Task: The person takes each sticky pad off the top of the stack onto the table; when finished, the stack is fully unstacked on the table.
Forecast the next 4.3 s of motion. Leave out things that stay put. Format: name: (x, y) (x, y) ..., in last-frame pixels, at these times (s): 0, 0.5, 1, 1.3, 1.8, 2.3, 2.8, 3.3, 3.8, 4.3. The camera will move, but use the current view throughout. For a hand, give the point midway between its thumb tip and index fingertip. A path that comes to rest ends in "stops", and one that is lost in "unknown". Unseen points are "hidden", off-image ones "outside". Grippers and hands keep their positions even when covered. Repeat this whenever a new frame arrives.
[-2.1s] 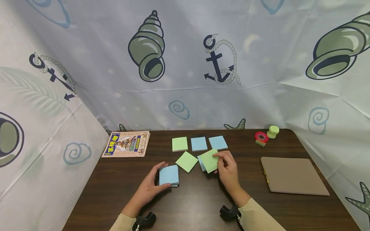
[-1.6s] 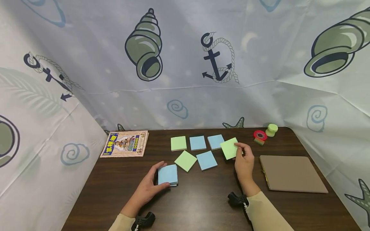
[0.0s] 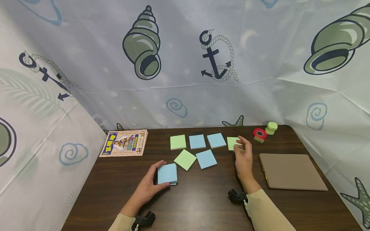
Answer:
blue sticky pad: (167, 173) (167, 173) (167, 173) (167, 173) (167, 173) (167, 173) (167, 173) (168, 173) (175, 172) (187, 170)
right hand: (232, 141) (220, 144) (193, 160) (182, 165) (170, 169) (168, 172) (168, 173) (171, 171) (177, 168) (188, 166)

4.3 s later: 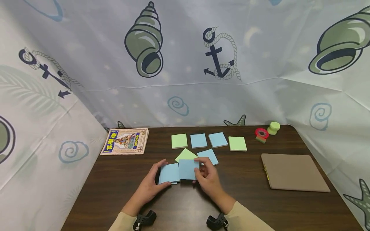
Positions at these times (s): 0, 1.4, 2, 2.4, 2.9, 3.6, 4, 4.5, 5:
blue sticky pad: (189, 169) (230, 159) stops
right hand: (189, 166) (224, 156) (228, 153) (232, 149) (207, 160) (182, 164) (175, 168) (173, 170) (171, 171)

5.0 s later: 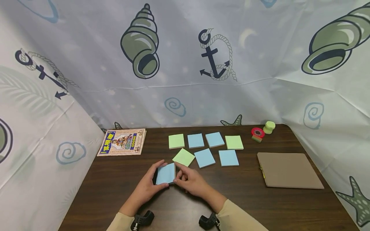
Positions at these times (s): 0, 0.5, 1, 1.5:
blue sticky pad: (166, 174) (169, 176) (176, 176) (193, 181)
right hand: (169, 171) (172, 173) (176, 169) (191, 173)

